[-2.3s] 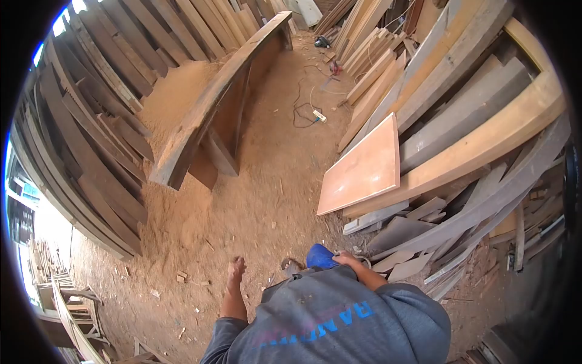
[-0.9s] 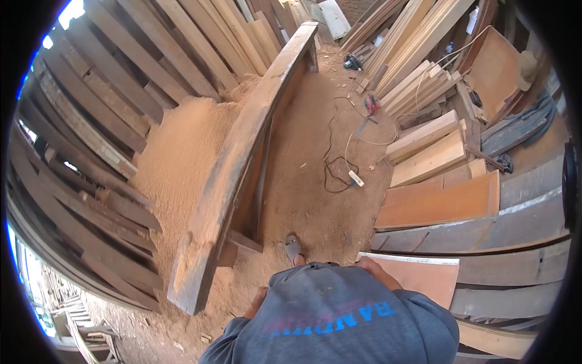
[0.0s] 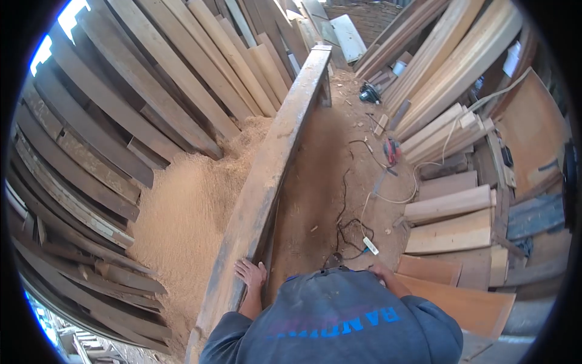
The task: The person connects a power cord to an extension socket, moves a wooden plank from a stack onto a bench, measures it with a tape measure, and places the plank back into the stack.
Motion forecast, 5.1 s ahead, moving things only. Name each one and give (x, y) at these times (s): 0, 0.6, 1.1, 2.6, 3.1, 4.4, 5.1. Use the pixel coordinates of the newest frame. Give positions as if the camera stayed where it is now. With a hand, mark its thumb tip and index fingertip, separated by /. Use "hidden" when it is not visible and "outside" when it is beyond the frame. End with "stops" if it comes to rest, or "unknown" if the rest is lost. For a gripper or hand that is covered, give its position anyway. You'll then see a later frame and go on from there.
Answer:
yellow and black tape measure: hidden hidden hidden (354, 132) (342, 128) (350, 111) (367, 108)
left hand: (260, 265)/(241, 260) (278, 182)/(265, 177) (296, 132)/(286, 127) (366, 77)/(369, 86) (360, 71)/(362, 74) (359, 71)/(360, 73) (375, 74)/(376, 75)
right hand: (366, 271)/(370, 273) (348, 202)/(351, 205) (355, 176)/(360, 182) (358, 80)/(364, 84) (351, 80)/(356, 77) (370, 112)/(370, 116) (365, 115)/(367, 116)

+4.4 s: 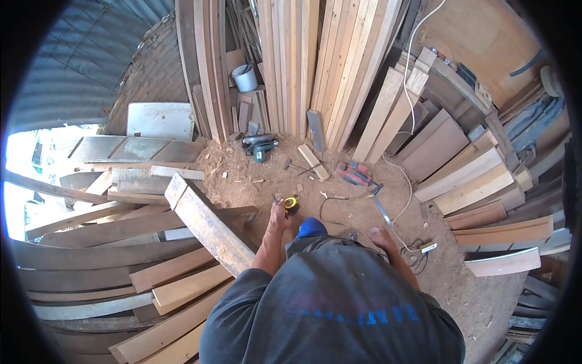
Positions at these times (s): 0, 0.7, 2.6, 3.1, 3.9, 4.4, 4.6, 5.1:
yellow and black tape measure: (291, 205) (282, 166) (308, 144) stops
left hand: (283, 199)/(287, 198) (272, 148)/(272, 147) (271, 163)/(270, 161) (286, 168)/(283, 170) (328, 187)/(325, 188) (313, 165)/(309, 167) (306, 173)/(302, 174) (301, 175)/(297, 176)
right hand: (371, 235)/(372, 235) (356, 230)/(357, 227) (335, 228)/(338, 229) (329, 234)/(331, 236) (333, 250)/(330, 252) (339, 246)/(338, 248) (334, 244)/(334, 246) (341, 241)/(342, 241)

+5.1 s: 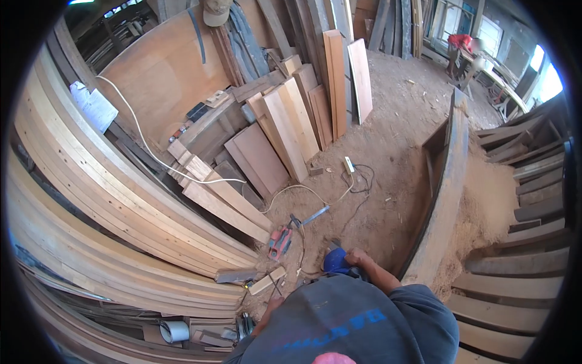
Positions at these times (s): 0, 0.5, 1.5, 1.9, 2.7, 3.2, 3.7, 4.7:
left hand: (283, 297)/(283, 300) (291, 271)/(293, 274) (294, 276)/(291, 279) (289, 287)/(289, 288) (294, 301)/(299, 295) (284, 319)/(305, 247) outside outside
right hand: (347, 259)/(347, 257) (368, 266)/(368, 267) (355, 257)/(353, 257) (351, 261)/(351, 260) (344, 263)/(344, 262) stops

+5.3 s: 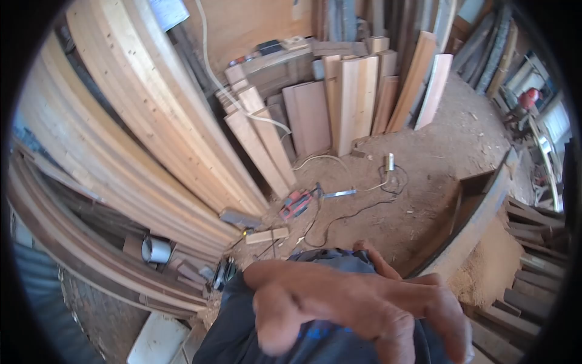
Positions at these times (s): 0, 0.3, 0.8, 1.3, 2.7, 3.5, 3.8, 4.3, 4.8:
left hand: (263, 320)/outside (254, 336)/outside (251, 335)/outside (377, 199)/(376, 203) (350, 211)/(342, 214) (351, 194)/(346, 199) (341, 197)/(339, 202) (379, 221)/(376, 224) (388, 227)/(385, 231)
right hand: (356, 252)/(356, 251) (356, 252)/(357, 250) (354, 248)/(354, 248) (369, 242)/(368, 243) (419, 226)/(419, 226) (416, 195)/(415, 197) (412, 191)/(412, 192) (415, 176)/(413, 176) (416, 177)/(416, 176)

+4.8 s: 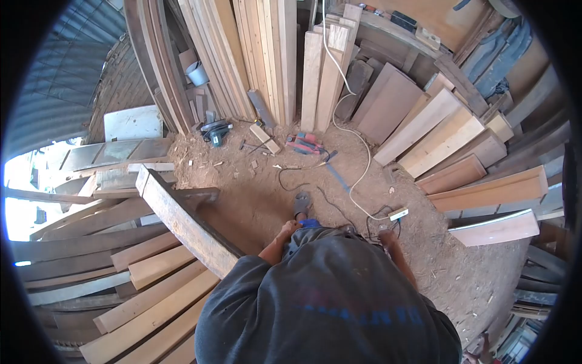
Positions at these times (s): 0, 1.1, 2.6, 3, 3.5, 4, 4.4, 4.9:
white extension socket strip: (398, 215) (398, 215) (398, 215) (398, 215) (398, 215) (398, 215) (398, 215) (387, 269)
black power cord with blue plug: (335, 207) (335, 207) (335, 207) (341, 203) (340, 195) (346, 242) (355, 273) (328, 275)
left hand: (302, 224)/(299, 225) (308, 224)/(303, 219) (312, 207)/(310, 195) (314, 208)/(311, 197) (315, 232)/(312, 219) (327, 230)/(333, 230) (272, 255)/(279, 263) (277, 232)/(273, 228)
right hand: (379, 239)/(380, 239) (367, 246)/(369, 246) (335, 207)/(337, 203) (331, 218)/(332, 220) (321, 207)/(320, 207) (354, 234)/(360, 236) (388, 249)/(375, 243) (340, 261)/(336, 259)

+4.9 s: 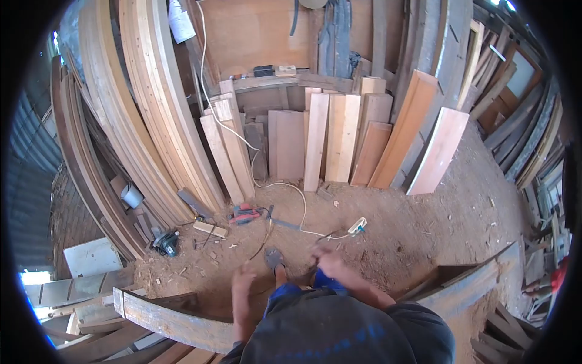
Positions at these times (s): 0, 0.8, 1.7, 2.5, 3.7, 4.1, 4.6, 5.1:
white extension socket strip: (357, 226) (338, 243) (277, 256) (264, 258) (245, 260) (230, 280) (301, 282) (278, 274)
black power cord with blue plug: (309, 259) (322, 281) (295, 266) (289, 270) (293, 270) (345, 253) (279, 265) (267, 283)
left hand: (250, 268)/(246, 269) (294, 297)/(303, 293) (300, 288)/(297, 284) (270, 268)/(264, 253) (253, 261)/(251, 259) (228, 273)/(227, 271) (303, 268)/(299, 257) (265, 267)/(277, 264)
right hand: (315, 251)/(311, 253) (348, 239)/(344, 239) (305, 254)/(297, 265) (290, 275)/(284, 276) (289, 273)/(292, 272) (337, 242)/(338, 241) (267, 267)/(273, 264) (303, 272)/(299, 276)

